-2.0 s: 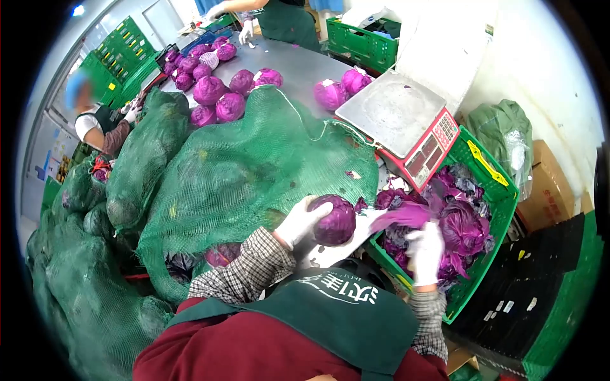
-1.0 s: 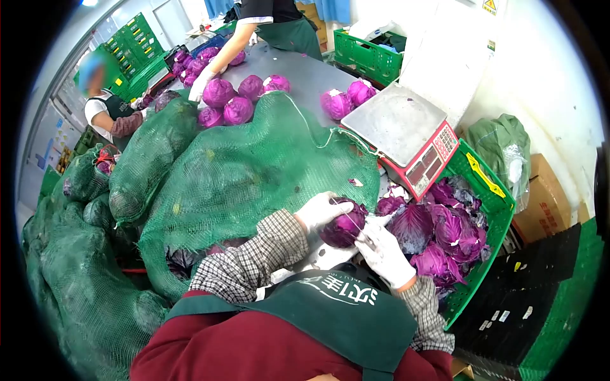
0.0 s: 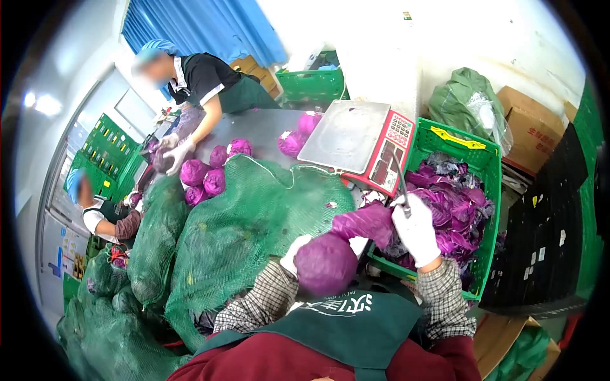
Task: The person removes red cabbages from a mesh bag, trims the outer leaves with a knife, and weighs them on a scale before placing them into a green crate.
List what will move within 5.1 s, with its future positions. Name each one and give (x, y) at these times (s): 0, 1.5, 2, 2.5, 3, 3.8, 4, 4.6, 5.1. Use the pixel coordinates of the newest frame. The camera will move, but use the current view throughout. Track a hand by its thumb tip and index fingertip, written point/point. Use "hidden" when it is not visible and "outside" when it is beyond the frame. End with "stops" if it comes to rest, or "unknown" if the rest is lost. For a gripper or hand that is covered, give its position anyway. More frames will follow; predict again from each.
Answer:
red cabbage: (325, 265) (321, 240) (326, 247) (332, 254) (323, 262) (327, 129) (317, 137) (316, 139) (320, 127)
knife with wooden handle: (403, 190) (359, 239) (353, 246) (346, 246) (352, 239) (377, 250) (374, 249) stops
left hand: (318, 240)/(336, 243) (312, 230)/(312, 224) (340, 261)/(313, 232) (343, 271)/(320, 239) (332, 273)/(317, 243) (340, 140)/(320, 110) (330, 140)/(314, 113) (324, 140)/(304, 128) (318, 128)/(300, 119)
right hand: (398, 208)/(397, 205) (347, 254)/(346, 244) (358, 255)/(356, 247) (358, 255)/(355, 250) (349, 249)/(345, 243) (375, 273)/(372, 268) (371, 273)/(370, 268) (373, 269)/(371, 264) (373, 268)/(370, 265)

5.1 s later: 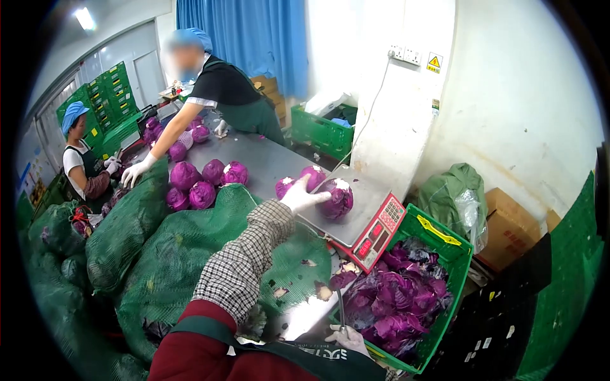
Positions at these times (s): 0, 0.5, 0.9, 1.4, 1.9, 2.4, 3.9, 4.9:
red cabbage: (335, 198) (335, 198) (335, 198) (320, 193) (227, 184) (231, 194) stops
red cabbage: (201, 327) (201, 327) (201, 327) (201, 327) (201, 327) (201, 327) (201, 327) (257, 313)
knife with wooden handle: (341, 312) (338, 312) (346, 308) hidden hidden hidden (252, 279) (313, 299)
green mesh bag: (195, 255) (195, 255) (195, 255) (195, 255) (195, 255) (195, 255) (168, 268) (205, 263)
left hand: (328, 197)/(312, 177) (298, 286)/(290, 256) (302, 244)/(295, 225) (329, 209)/(305, 180) (232, 199)/(218, 176) (203, 186)/(194, 174) (195, 316)/(176, 288) (222, 306)/(251, 301)
right hand: (336, 332)/(333, 327) (334, 333)/(331, 327) (337, 325)/(336, 318) (384, 283)/(380, 281) (339, 279)/(336, 281) (410, 263)/(406, 265) (259, 299)/(255, 290) (298, 323)/(294, 310)

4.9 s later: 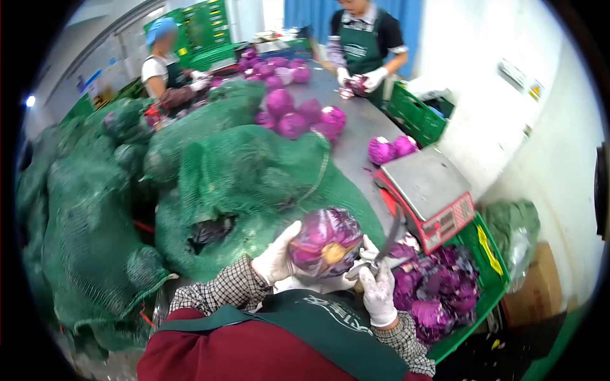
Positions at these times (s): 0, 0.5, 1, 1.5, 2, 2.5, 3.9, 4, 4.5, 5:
red cabbage: (326, 243) (361, 259) (365, 256) (372, 259) (363, 261) (370, 254) (355, 255) (357, 252) (362, 248) (373, 264)
knife with wooden handle: (387, 248) (388, 264) (377, 279) (379, 273) (379, 268) (462, 276) (449, 296) (466, 300) (437, 288) (398, 270)
left hand: (296, 222)/(322, 230) (366, 283)/(364, 229) (372, 277)/(365, 225) (377, 280)/(374, 228) (355, 283)/(364, 232) (368, 274)/(365, 224) (342, 278)/(355, 230) (348, 275)/(358, 227) (357, 272)/(357, 220) (368, 290)/(381, 239)
right hand: (362, 267)/(363, 253) (376, 277)/(381, 269) (375, 299)/(381, 294) (385, 273)/(389, 271) (372, 276)/(381, 254) (445, 282)/(453, 275) (446, 293)/(445, 291) (457, 301)/(466, 298) (419, 284)/(423, 281) (387, 288)/(400, 272)

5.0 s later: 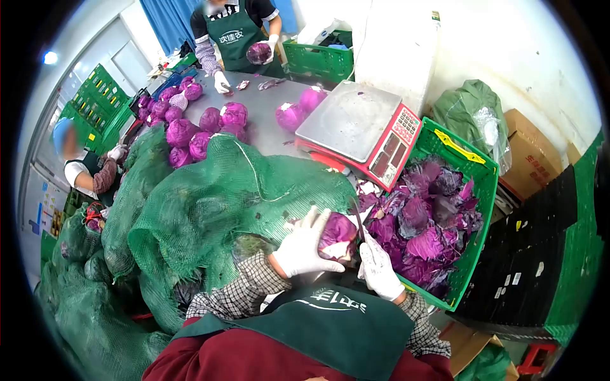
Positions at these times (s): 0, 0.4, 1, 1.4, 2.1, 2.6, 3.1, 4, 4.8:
red cabbage: (334, 237) (326, 233) (318, 237) (305, 234) (322, 224) (323, 231) (310, 236) (340, 244) (350, 241)
knife with wooden handle: (360, 231) (347, 235) (383, 230) (464, 224) (444, 207) (428, 194) (372, 221) (358, 228) (425, 217)
left hand: (339, 268)/(325, 210) (332, 264)/(306, 212) (320, 264)/(295, 219) (310, 255)/(281, 211) (332, 247)/(303, 195) (324, 253)/(311, 198) (311, 247)/(281, 205) (347, 272)/(324, 218) (357, 260)/(329, 218)
right hand: (359, 255)/(363, 233) (347, 259)/(356, 234) (378, 236)/(370, 240) (454, 225)/(450, 223) (372, 235)/(377, 225) (401, 227)/(414, 207) (366, 233)/(369, 226) (359, 260)/(360, 238) (371, 233)/(373, 228)

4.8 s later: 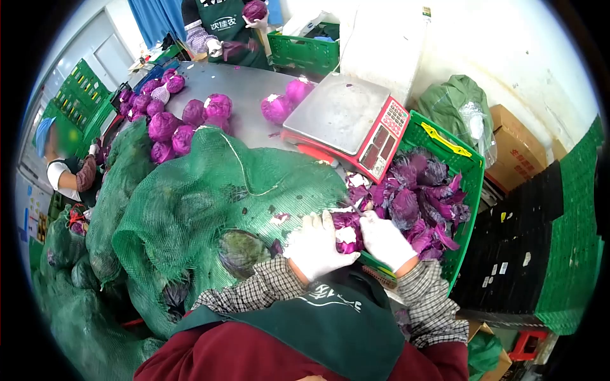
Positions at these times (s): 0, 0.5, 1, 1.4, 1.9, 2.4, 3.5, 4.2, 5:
red cabbage: (343, 234) (308, 243) (307, 245) (306, 240) (301, 233) (299, 227) (306, 238) (312, 247) (297, 231)
knife with wooden handle: (418, 209) (450, 201) (339, 228) (344, 220) (410, 205) (329, 239) (386, 206) (341, 241) (323, 221)
left hand: (351, 253)/(322, 212) (302, 262)/(289, 217) (309, 252)/(287, 217) (309, 230)/(299, 215) (298, 215)/(296, 214) (296, 201)/(298, 211) (312, 229)/(305, 206) (321, 261)/(301, 213) (295, 221)/(296, 210)
right hand: (364, 226)/(365, 221) (437, 211)/(453, 197) (332, 241)/(332, 235) (336, 232)/(335, 231) (395, 219)/(408, 198) (339, 258)/(337, 253) (379, 232)/(387, 208) (335, 246)/(339, 236) (320, 241)/(322, 224)

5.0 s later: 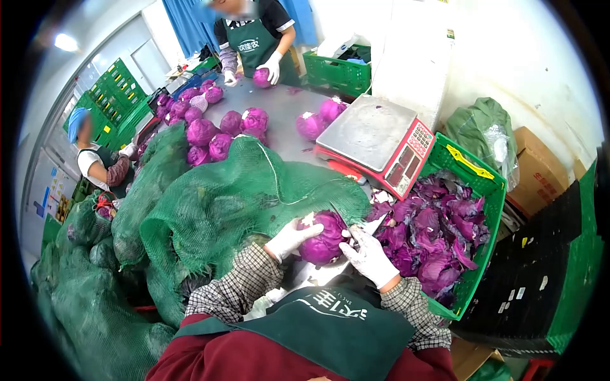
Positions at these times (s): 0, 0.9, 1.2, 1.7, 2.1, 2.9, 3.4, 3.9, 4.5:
red cabbage: (321, 237) (342, 251) (345, 247) (316, 248) (311, 240) (332, 235) (327, 246) (296, 232) (208, 180)
knife with wooden handle: (347, 230) (359, 240) (360, 233) (370, 226) (462, 222) (355, 227) (392, 218) (413, 203) (336, 242)
left hand: (321, 226)/(322, 218) (349, 271)/(335, 221) (356, 266)/(339, 220) (311, 259)/(301, 218) (319, 240)/(308, 216) (328, 226)/(325, 217) (303, 234)/(325, 227) (296, 231)/(330, 230) (185, 174)/(197, 165)
right hand: (343, 248)/(345, 233) (362, 257)/(360, 239) (364, 250)/(361, 239) (375, 249)/(374, 239) (451, 232)/(463, 221) (340, 248)/(357, 219) (384, 231)/(389, 223) (401, 220)/(407, 205) (336, 265)/(333, 264)

